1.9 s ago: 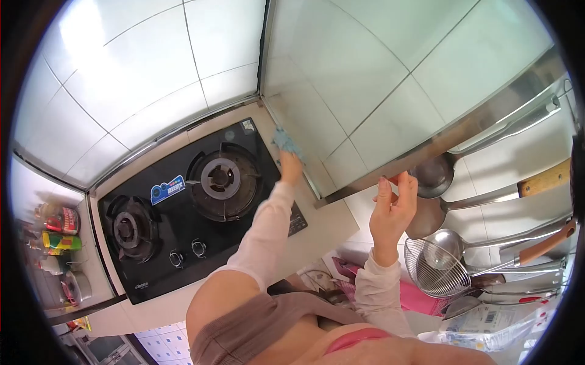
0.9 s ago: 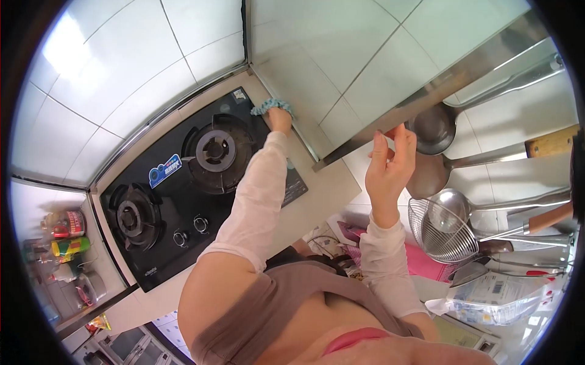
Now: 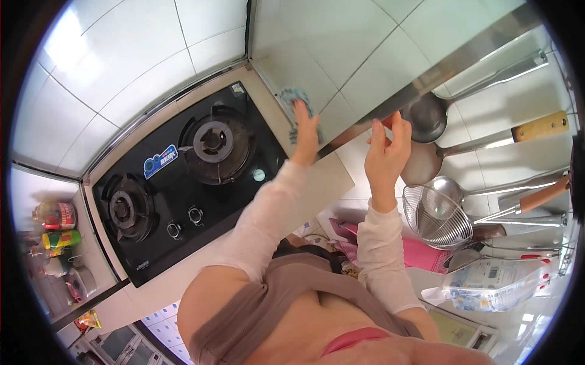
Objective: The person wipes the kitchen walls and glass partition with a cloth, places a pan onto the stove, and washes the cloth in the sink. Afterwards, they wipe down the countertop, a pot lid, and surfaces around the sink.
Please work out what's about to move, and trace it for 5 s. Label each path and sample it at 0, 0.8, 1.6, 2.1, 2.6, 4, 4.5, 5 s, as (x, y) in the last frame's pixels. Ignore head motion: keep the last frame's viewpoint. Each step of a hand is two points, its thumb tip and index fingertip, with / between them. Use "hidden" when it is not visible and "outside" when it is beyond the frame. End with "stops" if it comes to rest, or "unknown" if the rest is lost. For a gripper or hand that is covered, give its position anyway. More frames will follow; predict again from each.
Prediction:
blue-green striped cloth: (296, 105) (342, 49) (252, 53) outside (245, 57) (289, 55) hidden (304, 116)
left hand: (314, 112)/(301, 96) (343, 81)/(335, 50) (274, 53)/(263, 45) (365, 13)/outside (265, 51)/(258, 47) (306, 65)/(305, 48) unknown
right hand: (376, 122)/(388, 106) (377, 121)/(385, 109) (377, 124)/(381, 117) (378, 126)/(382, 115) (377, 126)/(383, 114) (379, 124)/(391, 105) (377, 124)/(388, 105) (377, 122)/(386, 105)

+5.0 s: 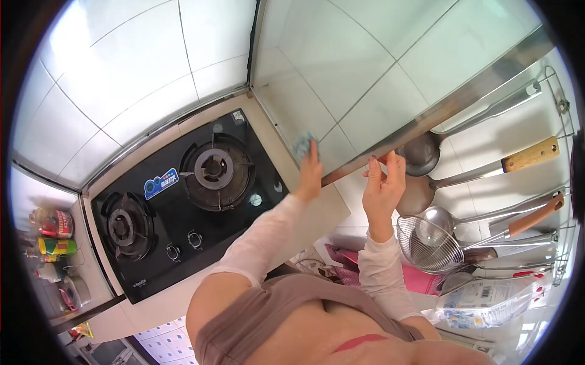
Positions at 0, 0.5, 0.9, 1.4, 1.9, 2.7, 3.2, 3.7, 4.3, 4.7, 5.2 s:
blue-green striped cloth: (303, 148) (246, 74) (256, 102) (299, 174) (252, 113) (295, 232) (302, 206) (330, 226) (333, 200) (261, 250) (145, 307)
left hand: (319, 160)/(313, 139) (262, 81)/(258, 69) (269, 113)/(264, 101) (306, 191)/(307, 173) (263, 125)/(259, 114) (290, 242)/(297, 233) (314, 223)/(315, 206) (331, 241)/(336, 230) (338, 220)/(335, 203) (273, 277)/(264, 257) (163, 318)/(147, 310)
right hand: (373, 159)/(382, 142) (373, 159)/(379, 146) (372, 160)/(378, 147) (371, 159)/(383, 142) (350, 218)/(350, 202) (317, 288)/(313, 281) (341, 286)/(338, 280) (348, 290)/(344, 284) (344, 294)/(341, 289) (304, 303)/(300, 299) (213, 345)/(206, 343)

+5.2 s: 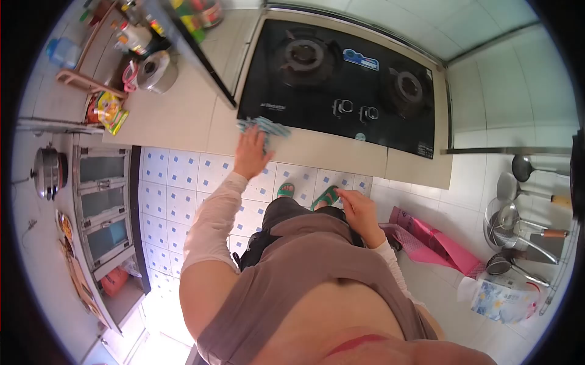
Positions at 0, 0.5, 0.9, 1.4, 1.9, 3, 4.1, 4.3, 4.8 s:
blue-green striped cloth: (262, 128) (266, 108) (223, 123) (209, 97) (229, 128) (202, 114) (157, 121) (188, 118) (138, 123)
left hand: (271, 151)/(261, 131) (284, 127)/(277, 108) (230, 134)/(231, 122) (218, 108)/(222, 95) (231, 140)/(237, 131) (215, 124)/(217, 112) (165, 120)/(158, 117) (193, 127)/(191, 120) (143, 129)/(138, 121)
right hand: (345, 198)/(342, 191) (327, 204)/(322, 198) (320, 205)/(316, 199) (322, 213)/(319, 207) (314, 209)/(310, 204) (312, 210)/(308, 205) (318, 205)/(315, 199) (320, 207)/(317, 202) (299, 205)/(296, 199)

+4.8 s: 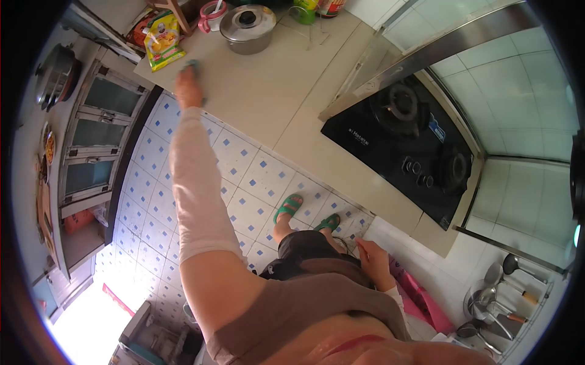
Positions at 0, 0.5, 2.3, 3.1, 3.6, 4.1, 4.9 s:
blue-green striped cloth: (192, 71) (232, 95) (519, 261) (471, 239) (557, 267) (545, 271) (553, 272)
left hand: (194, 81)/(193, 69) (244, 108)/(242, 96) (517, 261)/(522, 260) (466, 238)/(470, 239) (551, 276)/(556, 272) (542, 276)/(543, 277) (546, 274)/(550, 276)
right hand: (361, 247)/(359, 241) (352, 250)/(350, 245) (413, 299)/(415, 295) (403, 292)/(404, 289) (409, 291)/(411, 286) (416, 292)/(418, 288) unknown

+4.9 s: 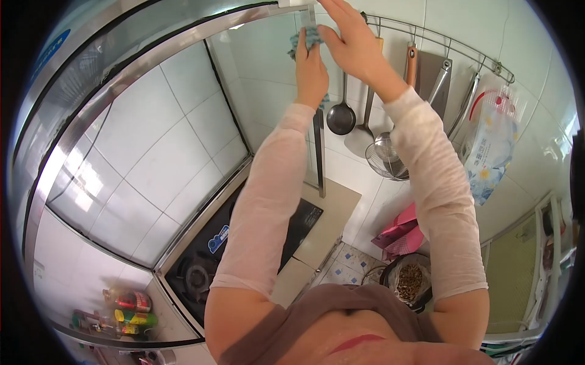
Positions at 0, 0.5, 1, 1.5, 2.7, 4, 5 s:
blue-green striped cloth: (307, 42) (309, 118) (318, 131) (346, 231) (409, 3) hidden hidden
left hand: (316, 58)/(315, 43) (308, 125)/(311, 116) (324, 142)/(327, 133) (347, 210)/(345, 206) (403, 2)/outside unknown
right hand: (324, 31)/outside (295, 30)/outside (373, 256)/(374, 237) outside/(396, 360) (431, 298)/(431, 292) outside unknown

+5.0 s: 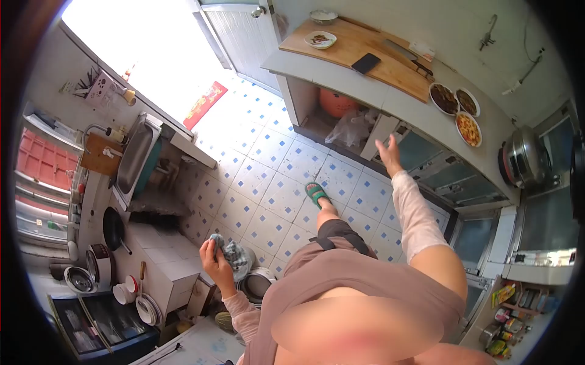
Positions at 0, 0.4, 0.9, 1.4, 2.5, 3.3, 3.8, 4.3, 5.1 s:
blue-green striped cloth: (229, 251) (217, 185) (217, 156) (191, 146) (132, 208) (119, 177) (118, 201) (118, 191) (130, 155)
black wok with metal handle: (112, 228) (112, 228) (112, 228) (112, 228) (112, 228) (112, 228) (114, 229) (106, 226) (104, 182)
left hand: (216, 249)/(213, 241) (203, 185)/(199, 179) (205, 153)/(202, 149) (181, 141)/(180, 137) (123, 215)/(124, 213) (112, 184)/(111, 185) (121, 240)/(125, 242) (115, 236)/(115, 239) (105, 197)/(104, 200)
right hand: (376, 140)/(391, 134) (354, 57)/(377, 56) (355, 57)/(372, 54) (355, 58)/(375, 58) (170, 130)/(171, 130) (117, 174)/(118, 174) (121, 199)/(116, 202) (119, 192)/(117, 191) (130, 156)/(130, 156)

